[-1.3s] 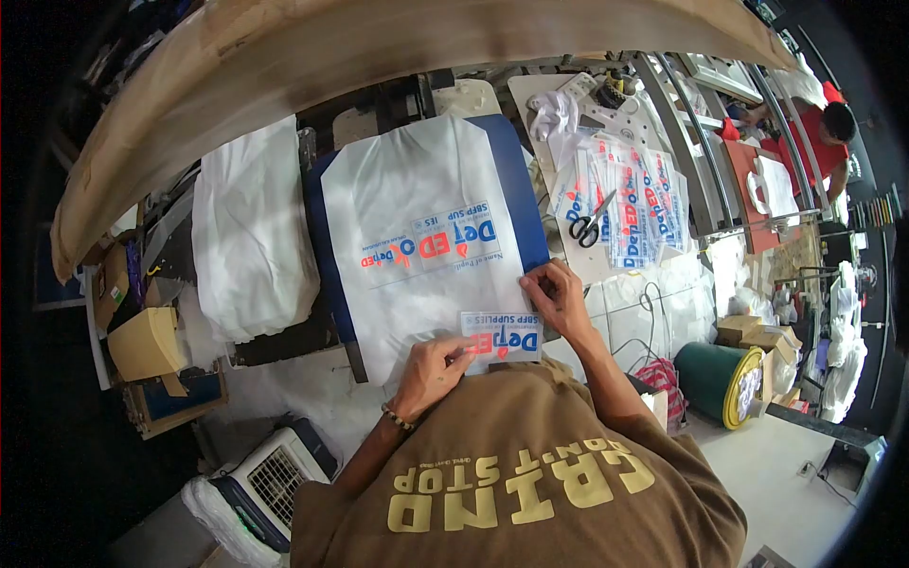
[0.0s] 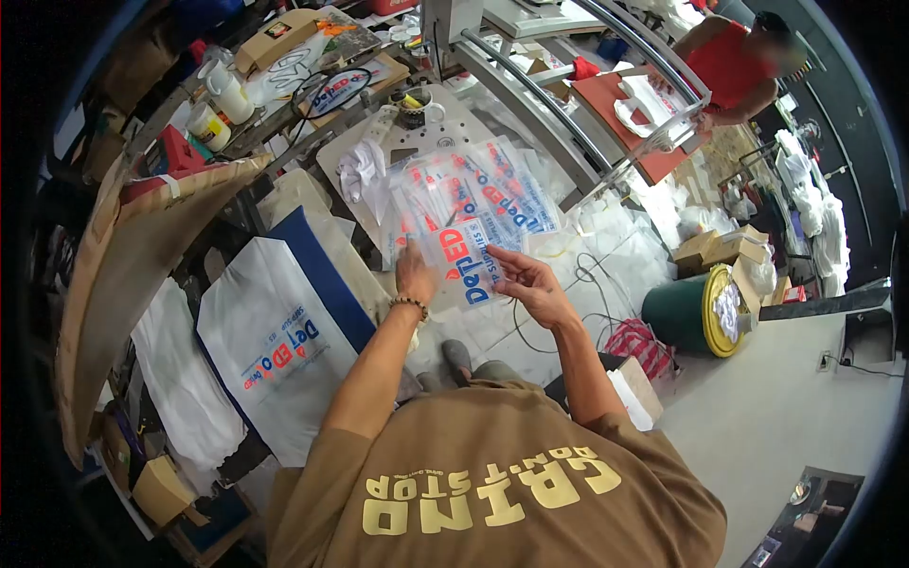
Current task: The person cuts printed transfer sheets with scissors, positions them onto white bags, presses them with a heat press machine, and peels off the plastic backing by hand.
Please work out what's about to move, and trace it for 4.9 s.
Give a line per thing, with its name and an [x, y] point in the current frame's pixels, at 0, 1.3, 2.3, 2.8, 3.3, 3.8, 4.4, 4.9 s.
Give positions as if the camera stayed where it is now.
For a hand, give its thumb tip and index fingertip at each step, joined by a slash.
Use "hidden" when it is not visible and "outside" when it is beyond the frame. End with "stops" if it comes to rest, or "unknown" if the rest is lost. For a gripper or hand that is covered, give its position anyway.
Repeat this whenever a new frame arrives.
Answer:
black-handled scissors: [435, 240] [348, 438] [359, 425] [345, 404] [345, 400] stops
DepED logo transfer sheet: [463, 263] [358, 279] [353, 284] [312, 309] [310, 319] [315, 317] [306, 323] [301, 331]
left hand: [434, 258]/[425, 250] [359, 463]/[352, 434] [366, 443]/[359, 419] [362, 430]/[344, 391] [363, 418]/[343, 382] [365, 417]/[346, 382] [362, 415]/[346, 385] [356, 413]/[340, 383]
right hand: [495, 285]/[487, 246] [384, 307]/[383, 262] [376, 316]/[377, 268] [336, 347]/[334, 291] [336, 359]/[332, 301] [340, 357]/[339, 301] [337, 367]/[329, 310] [331, 373]/[320, 317]

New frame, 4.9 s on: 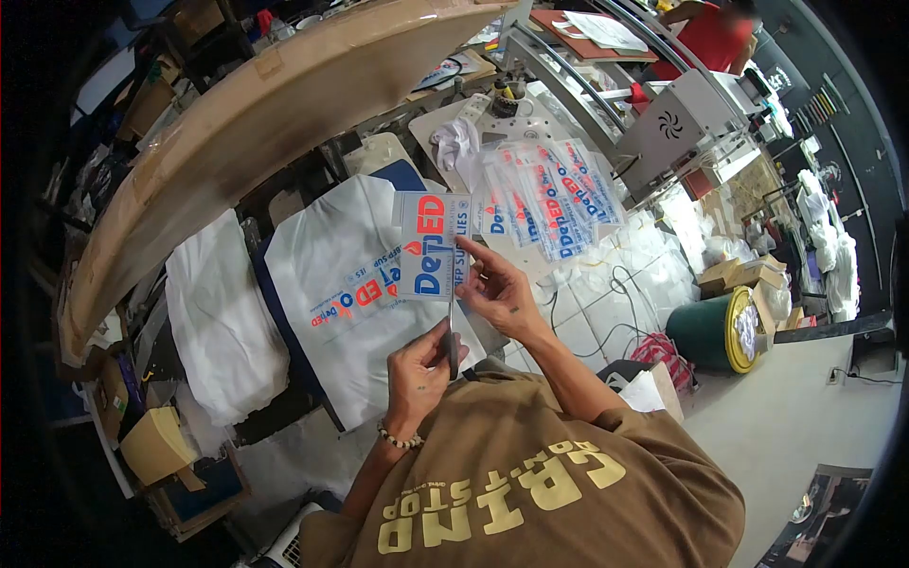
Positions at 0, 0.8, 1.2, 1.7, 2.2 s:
DepED logo transfer sheet: [433, 247] [444, 257] [434, 266] [440, 271] [442, 280]
right hand: [457, 293]/[457, 236] [466, 260]/[468, 216] [461, 265]/[462, 217] [458, 272]/[459, 223] [462, 282]/[466, 225]

